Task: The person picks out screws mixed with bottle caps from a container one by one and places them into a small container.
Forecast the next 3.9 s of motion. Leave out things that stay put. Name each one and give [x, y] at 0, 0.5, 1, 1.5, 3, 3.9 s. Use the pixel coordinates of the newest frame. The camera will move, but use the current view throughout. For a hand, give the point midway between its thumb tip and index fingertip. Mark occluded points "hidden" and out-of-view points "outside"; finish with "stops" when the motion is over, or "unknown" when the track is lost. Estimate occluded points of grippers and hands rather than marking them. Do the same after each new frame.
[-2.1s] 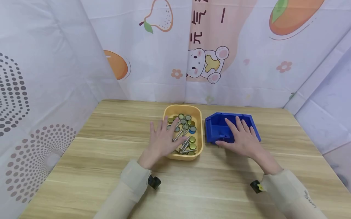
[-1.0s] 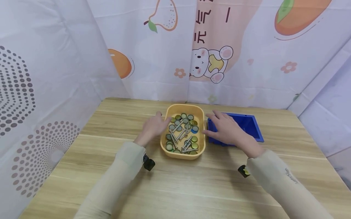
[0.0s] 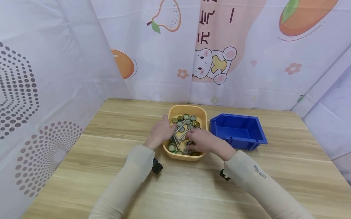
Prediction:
short silver screw: hidden hidden hidden hidden [196, 124] [222, 118]
right hand: [190, 146] [190, 148] [190, 150] [189, 148] [199, 127] [226, 121]

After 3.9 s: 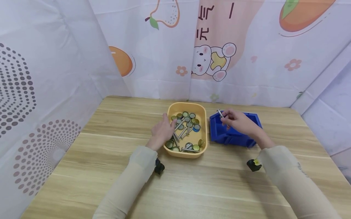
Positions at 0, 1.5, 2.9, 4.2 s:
short silver screw: [222, 116] hidden [219, 131] [219, 131]
right hand: [225, 118] [215, 122] [190, 149] [188, 151]

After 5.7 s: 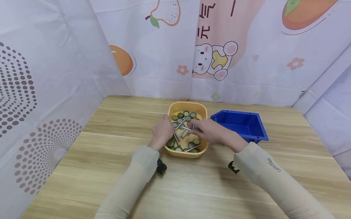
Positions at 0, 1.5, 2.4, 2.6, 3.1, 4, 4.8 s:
silver screw: [187, 128] [225, 112] [227, 129] stops
right hand: [193, 132] [231, 115] [240, 119] [238, 117] [227, 116] [197, 133] [192, 150]

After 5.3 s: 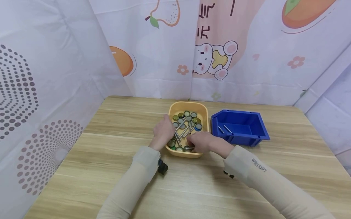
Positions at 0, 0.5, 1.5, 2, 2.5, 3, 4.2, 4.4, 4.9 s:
long silver screw: [191, 148] [190, 149] [189, 148] [189, 141] [189, 140] [190, 136] [216, 116] [223, 114] [232, 117]
right hand: [196, 150] [194, 152] [191, 151] [191, 142] [190, 141] [190, 138] [216, 116] [224, 115] [234, 118]

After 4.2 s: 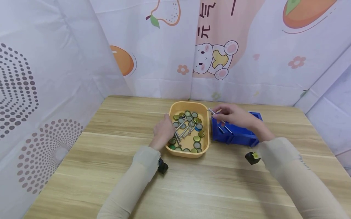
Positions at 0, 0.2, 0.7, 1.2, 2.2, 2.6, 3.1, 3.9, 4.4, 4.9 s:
long silver screw: [216, 116] [223, 114] [232, 117] [230, 127] [233, 128] stops
right hand: [216, 116] [224, 115] [234, 118] [237, 121] [214, 115] [202, 121] [193, 132] [188, 135] [189, 137] [191, 138]

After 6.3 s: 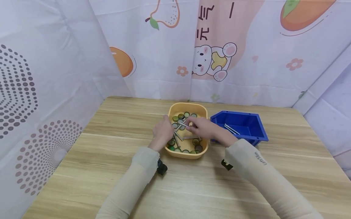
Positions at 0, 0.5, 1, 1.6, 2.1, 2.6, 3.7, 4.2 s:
long silver screw: [185, 125] [195, 117] [207, 111] [219, 113] [226, 118] [227, 131] hidden hidden
right hand: [189, 128] [198, 120] [211, 114] [224, 116] [231, 120] [230, 120] [199, 128] [197, 139]

